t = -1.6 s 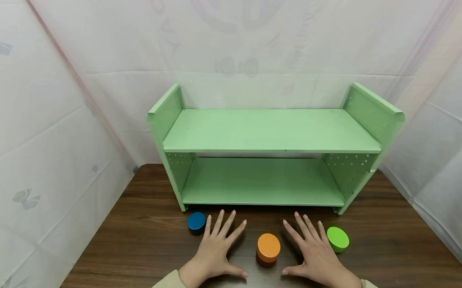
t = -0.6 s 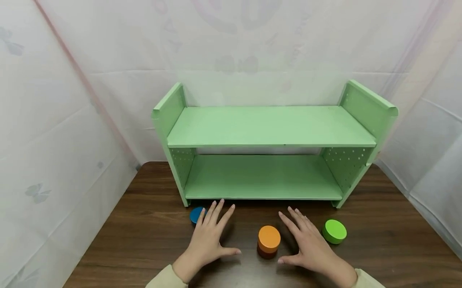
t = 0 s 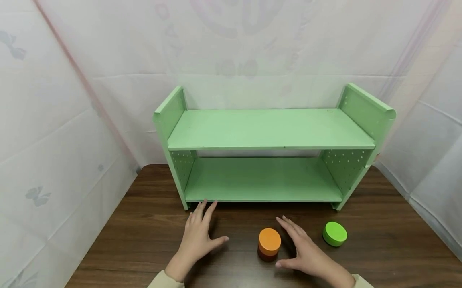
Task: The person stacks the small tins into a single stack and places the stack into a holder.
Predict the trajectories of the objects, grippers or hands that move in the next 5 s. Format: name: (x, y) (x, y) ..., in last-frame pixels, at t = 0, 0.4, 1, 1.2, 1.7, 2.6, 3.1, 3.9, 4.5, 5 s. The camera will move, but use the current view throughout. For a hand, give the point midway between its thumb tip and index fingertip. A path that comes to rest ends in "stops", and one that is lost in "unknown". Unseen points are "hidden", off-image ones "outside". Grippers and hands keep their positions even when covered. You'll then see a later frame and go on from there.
left hand: (216, 221) (206, 217) (197, 216) (196, 216) (195, 217) (194, 220) (195, 221) stops

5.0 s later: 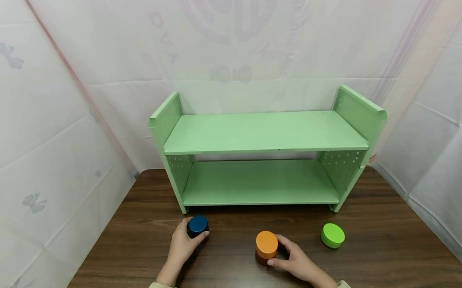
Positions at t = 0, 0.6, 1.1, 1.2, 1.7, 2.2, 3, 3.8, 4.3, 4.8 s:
blue round tin: (199, 226) (203, 222) (205, 223) (205, 222) (208, 221) (212, 225) (214, 225) (216, 227) (218, 228) (222, 231)
left hand: (195, 227) (200, 223) (202, 223) (202, 223) (205, 223) (211, 226) (212, 226) (215, 229) (217, 231) (220, 233)

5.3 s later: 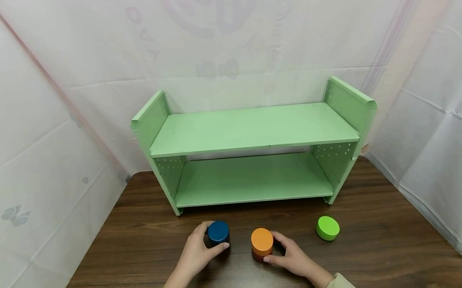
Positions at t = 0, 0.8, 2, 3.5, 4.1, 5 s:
blue round tin: (219, 234) (224, 238) (229, 240) (237, 240) (239, 242) (240, 243)
left hand: (218, 235) (223, 238) (228, 242) (237, 242) (239, 244) (241, 244)

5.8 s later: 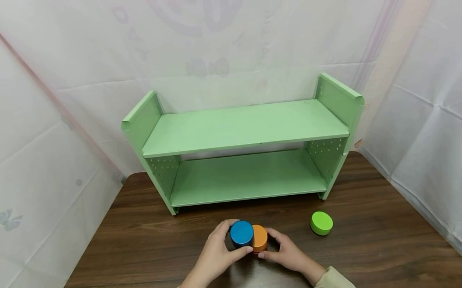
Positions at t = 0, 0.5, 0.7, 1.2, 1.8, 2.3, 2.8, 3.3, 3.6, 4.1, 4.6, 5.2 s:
blue round tin: (242, 234) (249, 230) (250, 229) (256, 230) stops
left hand: (242, 235) (249, 231) (251, 230) (255, 231) (255, 230) (252, 230) (248, 232) (244, 236) (244, 239) (247, 243) stops
right hand: (252, 242) (251, 242) (251, 242) (251, 241) (251, 241) (251, 242) (251, 241) (251, 243) (253, 243) (256, 243) (267, 231) (282, 221)

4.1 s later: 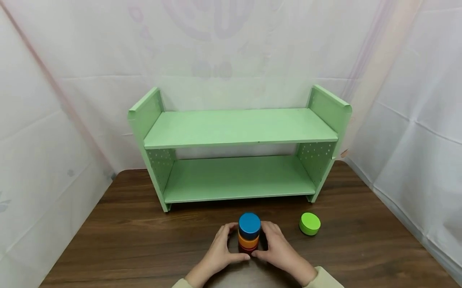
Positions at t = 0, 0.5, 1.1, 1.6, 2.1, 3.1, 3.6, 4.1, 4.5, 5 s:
right hand: (247, 240) (259, 229) (273, 219) (291, 215) (301, 217) (303, 224) (304, 224) (304, 223) (302, 221) (301, 219)

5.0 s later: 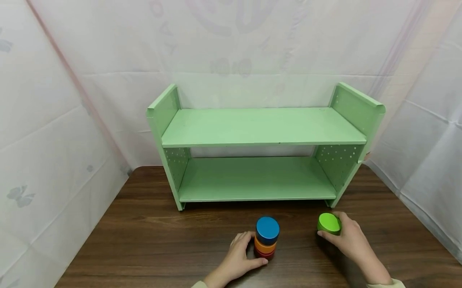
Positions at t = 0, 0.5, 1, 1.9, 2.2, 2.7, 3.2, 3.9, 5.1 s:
lime green round tin: (329, 224) (328, 223) (326, 227) (321, 228) (319, 228) (318, 228) (317, 228) (315, 226) (303, 229)
right hand: (321, 225) (320, 225) (318, 228) (313, 229) (311, 229) (309, 230) (308, 229) (303, 227) (291, 229)

